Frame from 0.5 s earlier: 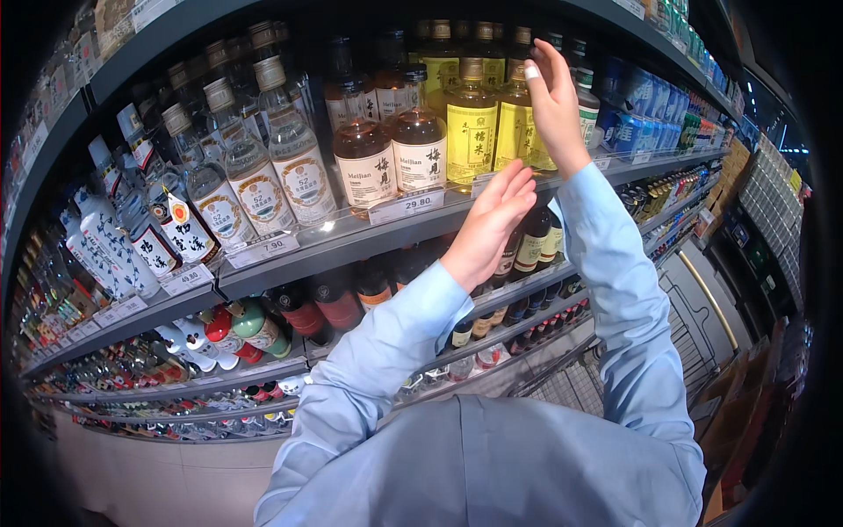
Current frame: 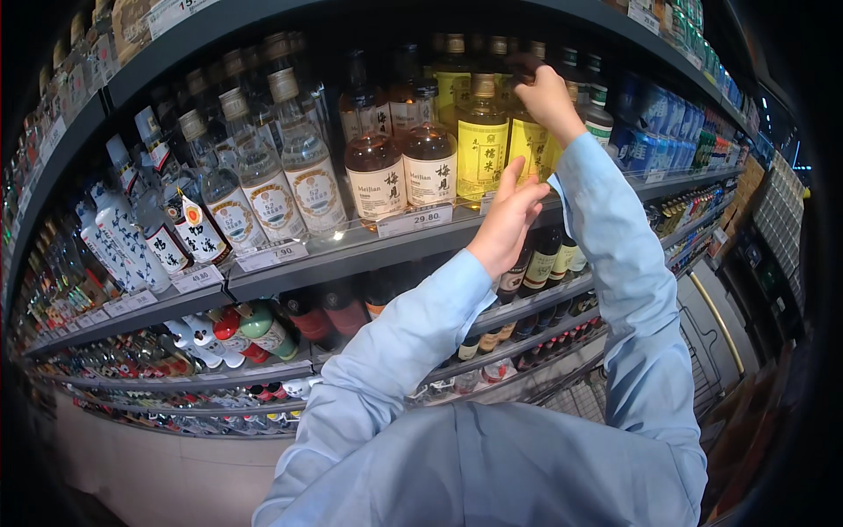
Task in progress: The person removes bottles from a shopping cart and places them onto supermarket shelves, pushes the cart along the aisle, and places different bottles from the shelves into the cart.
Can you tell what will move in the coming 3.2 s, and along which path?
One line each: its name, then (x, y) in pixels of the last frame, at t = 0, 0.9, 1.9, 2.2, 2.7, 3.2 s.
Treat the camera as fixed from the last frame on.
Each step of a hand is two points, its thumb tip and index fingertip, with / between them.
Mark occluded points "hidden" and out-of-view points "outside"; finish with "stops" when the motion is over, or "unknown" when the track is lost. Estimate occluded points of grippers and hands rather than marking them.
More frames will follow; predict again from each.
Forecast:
yellow-labeled glass bottle of rice wine: (529, 134) (595, 165) (587, 428) (601, 408) (600, 397) (600, 395)
left hand: (543, 181)/(523, 159) (568, 233)/(562, 208) (582, 406)/(579, 417) (560, 415)/(549, 413) (547, 443)/(545, 439) (546, 453)/(549, 449)
right hand: (516, 78)/(510, 55) (642, 84)/(652, 47) (612, 417)/(618, 412) (611, 400)/(616, 396) (611, 388)/(616, 385) (606, 377)/(611, 362)

